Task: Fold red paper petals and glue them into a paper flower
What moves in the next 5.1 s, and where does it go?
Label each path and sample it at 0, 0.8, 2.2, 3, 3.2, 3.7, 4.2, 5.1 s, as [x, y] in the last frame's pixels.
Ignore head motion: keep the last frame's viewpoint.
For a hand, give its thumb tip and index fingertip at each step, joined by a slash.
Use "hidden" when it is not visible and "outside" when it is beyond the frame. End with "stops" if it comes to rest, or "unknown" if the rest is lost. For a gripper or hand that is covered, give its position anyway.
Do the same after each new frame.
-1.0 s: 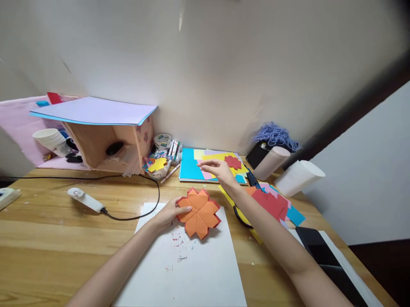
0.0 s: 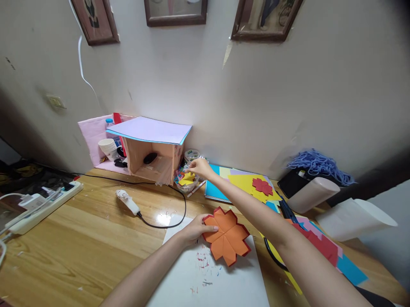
orange paper flower: [225, 235] [220, 224] [242, 191] [241, 195] stops
large red paper flower: [226, 236] [223, 227] [212, 229] [91, 248] [96, 238] [106, 226] stops
white hot glue gun: [127, 202] [127, 202] [127, 202] [127, 202] [126, 202] [129, 217] [130, 222] [132, 223]
left hand: [219, 229]/[221, 222] [220, 222]/[220, 215] [205, 215]/[207, 219] [71, 255]/[75, 248] [75, 240]/[82, 237] [89, 227]/[98, 223] [94, 227]/[104, 224] [90, 228]/[100, 224]
right hand: [187, 170]/[188, 173] [236, 220]/[239, 217] [257, 186]/[259, 186] [146, 217]/[148, 207] [127, 211]/[128, 207] [130, 230]/[132, 230] [130, 236]/[129, 232] [132, 238]/[134, 233]

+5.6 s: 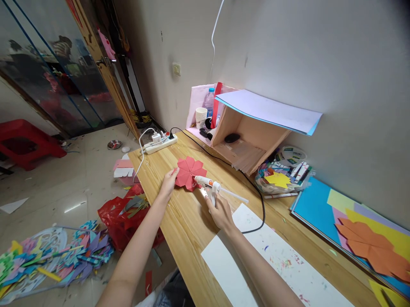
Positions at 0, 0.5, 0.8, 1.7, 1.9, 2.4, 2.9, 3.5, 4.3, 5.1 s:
right hand: [208, 197]/[206, 193] [210, 195]/[207, 193] [208, 196]/[207, 200] [212, 195]/[208, 195] [212, 194]/[209, 193] [211, 195]/[208, 194] [210, 195]/[207, 199] [209, 196]/[209, 203] [211, 195]/[210, 197] [211, 195]/[211, 203]

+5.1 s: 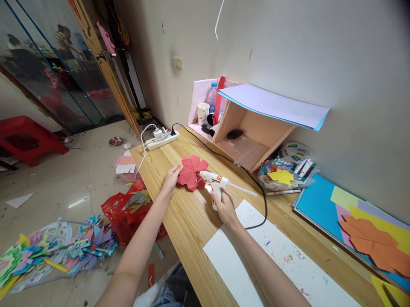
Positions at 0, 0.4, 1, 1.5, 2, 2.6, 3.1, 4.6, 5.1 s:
large red paper flower: [193, 172] [193, 172] [195, 172] [196, 173] [194, 172] [194, 174] [194, 174] [204, 186] [295, 223]
white hot glue gun: [215, 180] [216, 180] [212, 182] [212, 182] [213, 181] [216, 180] [216, 180] [195, 149] [195, 149]
left hand: [184, 166]/[187, 167] [184, 166]/[186, 168] [185, 167]/[189, 168] [186, 167]/[190, 169] [185, 167]/[189, 168] [185, 167]/[188, 170] [185, 168]/[188, 170] [189, 177]/[193, 177] [287, 210]/[288, 208]
right hand: [213, 192]/[213, 199] [213, 191]/[212, 196] [211, 194]/[211, 201] [211, 194]/[210, 199] [212, 193]/[210, 199] [213, 192]/[211, 196] [213, 191]/[213, 198] [205, 164]/[203, 162] outside

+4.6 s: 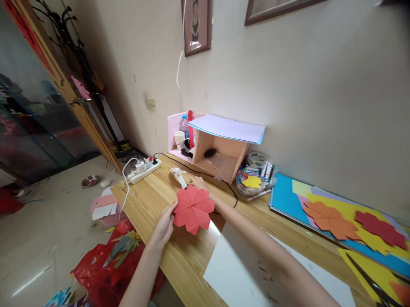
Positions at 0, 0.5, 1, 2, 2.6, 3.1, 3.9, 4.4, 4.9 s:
orange paper flower: [331, 221] [331, 221] [321, 211] [346, 220] [291, 232] [287, 229] [287, 228] stops
large red paper flower: [193, 208] [274, 222] [289, 230] [288, 227] [282, 222] [282, 225] [289, 225] stops
left hand: [178, 203]/[181, 202] [264, 211]/[265, 210] [276, 213]/[280, 213] [271, 210]/[279, 210] [271, 211]/[279, 210] [272, 210]/[281, 211] [282, 220]/[287, 217] [278, 217]/[284, 215] [277, 215]/[284, 213]
right hand: [191, 187]/[189, 185] [369, 230]/[365, 229] [340, 222]/[354, 219] [395, 233]/[387, 232] [321, 231]/[318, 232] [315, 229]/[313, 229] [312, 230]/[312, 230] [310, 229]/[311, 231] [321, 230]/[317, 224]

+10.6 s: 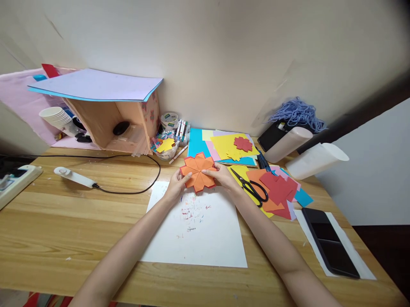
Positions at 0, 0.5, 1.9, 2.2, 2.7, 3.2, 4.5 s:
orange paper flower: [199, 171] [201, 169] [199, 172] [202, 170] [208, 167] [210, 165] [196, 176]
large red paper flower: [199, 172] [201, 170] [199, 173] [202, 170] [208, 168] [210, 166] [195, 177]
left hand: [191, 174]/[191, 166] [188, 172]/[189, 167] [194, 176]/[196, 173] [194, 175]/[198, 176] [192, 176]/[197, 179] [180, 168]/[180, 160] [197, 178]/[194, 172]
right hand: [203, 171]/[204, 167] [205, 169]/[205, 164] [203, 172]/[203, 168] [206, 170]/[206, 166] [213, 166]/[211, 162] [215, 164]/[214, 160] [200, 176]/[199, 173]

